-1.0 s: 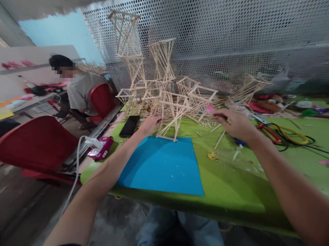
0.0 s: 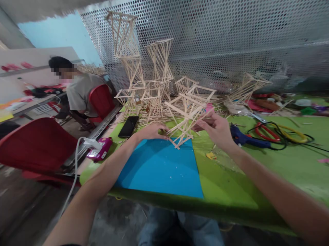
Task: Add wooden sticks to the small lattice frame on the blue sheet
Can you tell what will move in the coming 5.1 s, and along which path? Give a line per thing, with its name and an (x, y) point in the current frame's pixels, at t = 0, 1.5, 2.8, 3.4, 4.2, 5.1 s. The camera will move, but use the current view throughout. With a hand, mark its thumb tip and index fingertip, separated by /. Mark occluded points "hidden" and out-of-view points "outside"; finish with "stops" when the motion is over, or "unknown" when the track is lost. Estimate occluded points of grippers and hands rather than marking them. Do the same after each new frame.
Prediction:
small wooden lattice frame: (184, 120) (187, 118) (184, 108) (171, 95) (175, 99) (184, 104)
long wooden stick: (194, 124) (225, 120) (223, 110) (224, 118) (228, 117) (227, 117)
left hand: (169, 140)/(169, 134) (172, 136)/(173, 136) (163, 120)/(164, 106) (147, 109)/(156, 106) (153, 117)/(152, 102) (164, 120)/(162, 109)
right hand: (196, 122)/(200, 123) (224, 107)/(221, 115) (208, 113)/(205, 115) (215, 110)/(215, 115) (211, 115)/(218, 107) (215, 113)/(214, 110)

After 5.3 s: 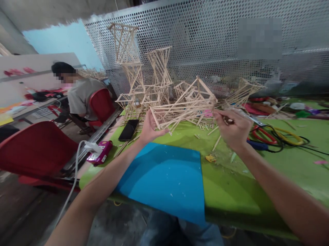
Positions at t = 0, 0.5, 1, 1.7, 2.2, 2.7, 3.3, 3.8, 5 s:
small wooden lattice frame: (184, 107) (178, 102) (158, 87) (148, 84) (159, 88) (169, 89) (184, 105) (189, 111) (190, 120)
long wooden stick: (224, 119) (222, 123) (213, 130) (200, 142) (195, 144) (208, 122) (222, 121) (220, 118) (202, 123)
blue sheet: (162, 178) (162, 178) (162, 178) (162, 178) (163, 175) (165, 156) stops
left hand: (168, 130)/(158, 110) (167, 134)/(150, 109) (147, 115)/(145, 102) (134, 109)/(154, 107) (138, 108)/(156, 109) (160, 120)/(153, 105) (170, 132)/(158, 111) (174, 140)/(164, 114) (173, 142)/(172, 143)
right hand: (215, 114)/(213, 113) (210, 116)/(211, 118) (193, 138)/(194, 141) (185, 159)/(183, 144) (186, 150)/(189, 146) (199, 120)/(196, 124) (215, 113)/(216, 118) (211, 113)/(211, 118) (206, 118)/(211, 116)

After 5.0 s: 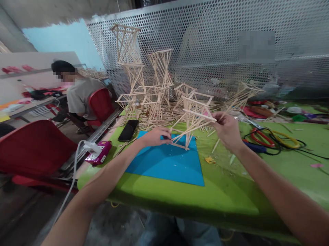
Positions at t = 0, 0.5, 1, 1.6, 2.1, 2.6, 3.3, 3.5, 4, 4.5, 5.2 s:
small wooden lattice frame: (190, 122) (184, 122) (183, 121) (182, 121) (183, 123) (183, 123) (183, 122) (182, 122) stops
long wooden stick: (202, 125) (209, 122) (218, 119) (219, 115) (201, 124) (187, 130) (188, 129) (188, 128) (187, 128) (190, 171) (201, 155)
left hand: (173, 143)/(172, 144) (170, 143)/(169, 143) (169, 142)/(167, 143) (167, 140)/(167, 141) (165, 138)/(167, 137) (173, 147)/(174, 141) (173, 146)/(173, 143) (173, 146)/(173, 143) (170, 147)/(172, 143) (169, 146)/(171, 142) (169, 144)/(171, 140)

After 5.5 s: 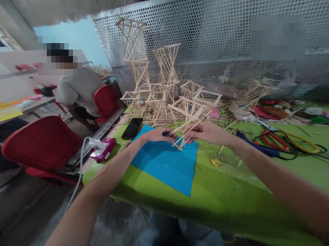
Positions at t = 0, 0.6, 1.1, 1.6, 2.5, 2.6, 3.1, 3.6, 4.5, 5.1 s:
small wooden lattice frame: (186, 120) (185, 120) (183, 120) (182, 119) (178, 122) stops
long wooden stick: (190, 129) (186, 127) (185, 124) (185, 123) (187, 132) (186, 131) (185, 131) (185, 126) (183, 124) (182, 124)
left hand: (175, 142)/(176, 139) (173, 146)/(176, 141) (174, 145)/(173, 142) (174, 145)/(175, 142) (172, 146)/(171, 145) (171, 146)/(171, 144) (170, 145)/(170, 144) (168, 144)/(170, 142) (171, 145)/(171, 142) (169, 145)/(169, 143)
right hand: (185, 138)/(185, 138) (177, 130)/(181, 133) (192, 117)/(194, 120) (198, 108)/(198, 109) (197, 117)/(190, 111) (199, 119)/(190, 112) (202, 122)/(199, 122) (205, 111)/(201, 112) (196, 115)/(195, 116) (198, 114)/(191, 113)

